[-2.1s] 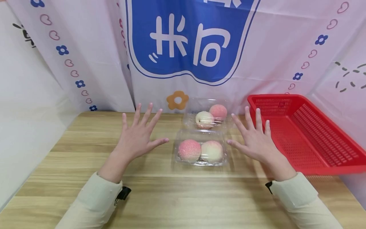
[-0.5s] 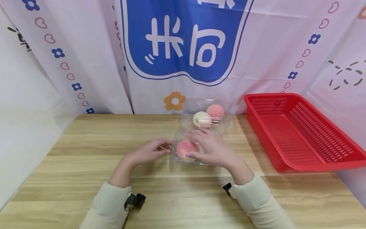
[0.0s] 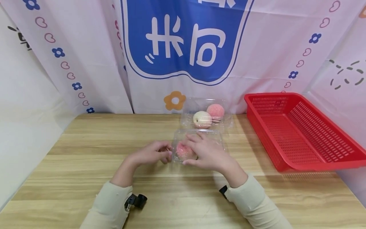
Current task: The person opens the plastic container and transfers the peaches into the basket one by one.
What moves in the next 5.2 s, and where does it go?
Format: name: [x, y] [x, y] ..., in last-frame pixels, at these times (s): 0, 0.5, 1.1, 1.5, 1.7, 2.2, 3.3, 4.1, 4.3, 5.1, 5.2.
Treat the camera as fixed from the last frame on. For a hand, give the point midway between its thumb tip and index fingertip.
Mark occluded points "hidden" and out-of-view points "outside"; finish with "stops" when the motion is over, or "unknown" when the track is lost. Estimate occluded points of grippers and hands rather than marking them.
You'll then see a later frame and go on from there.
right hand: [177, 152] [176, 152] [179, 149] [178, 148] [177, 147] [177, 149] [209, 150] [204, 151] [205, 150] [209, 148] [209, 149]

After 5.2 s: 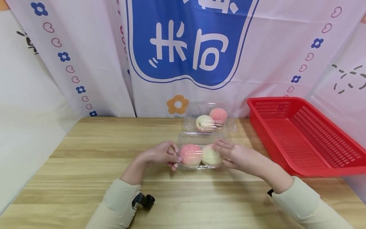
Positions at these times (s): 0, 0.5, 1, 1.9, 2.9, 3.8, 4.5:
left hand: [175, 157] [174, 158] [174, 159] [174, 159] [173, 152] [176, 141] [176, 140]
right hand: [212, 153] [213, 145] [215, 134] [219, 118] [222, 117] [215, 128] [200, 153]

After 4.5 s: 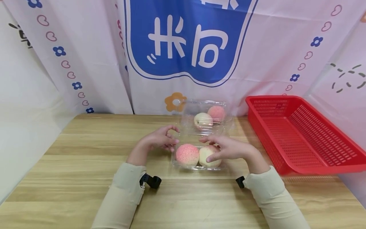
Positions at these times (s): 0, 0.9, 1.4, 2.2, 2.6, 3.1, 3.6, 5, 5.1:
pale yellow peach: [210, 156] [209, 156] [209, 155] [210, 149] [213, 143] [222, 130] [238, 116] [273, 100] [273, 101]
right hand: [198, 151] [197, 157] [197, 157] [200, 150] [203, 146] [210, 134] [226, 120] [262, 100] [261, 101]

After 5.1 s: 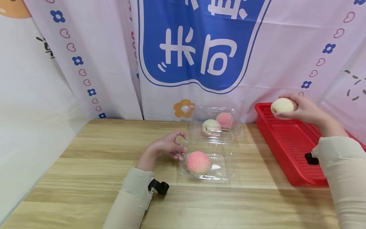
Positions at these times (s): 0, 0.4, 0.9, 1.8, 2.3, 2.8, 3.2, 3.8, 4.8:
pale yellow peach: [284, 108] [285, 113] [287, 120] [287, 133] stops
right hand: [271, 108] [273, 110] [276, 116] [274, 129] [274, 131] [272, 128] [277, 117] [272, 96] [224, 120]

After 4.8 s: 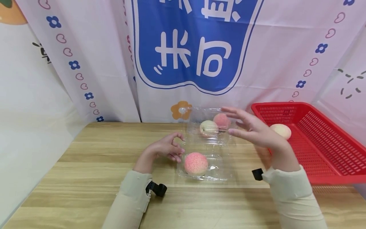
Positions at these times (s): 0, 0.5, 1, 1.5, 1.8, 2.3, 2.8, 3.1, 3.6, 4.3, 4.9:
pink peach: [196, 164] [196, 164] [196, 164] [196, 164] [196, 164] [196, 164] [198, 164] [199, 165] [200, 164] [208, 154] [213, 149]
right hand: [220, 121] [201, 138] [191, 149] [188, 157] [187, 159] [187, 162] [188, 164] [190, 164] [191, 163] [200, 152] [205, 147]

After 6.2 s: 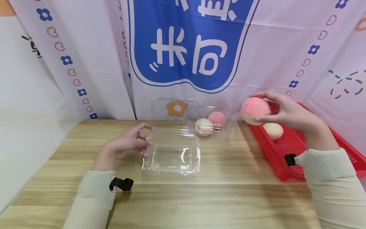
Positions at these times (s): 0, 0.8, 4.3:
clear plastic clamshell container: [172, 147] [150, 141] [144, 135]
pink peach: [256, 111] [281, 104] hidden
left hand: [148, 138] [126, 134] [121, 128]
right hand: [246, 110] [273, 100] unknown

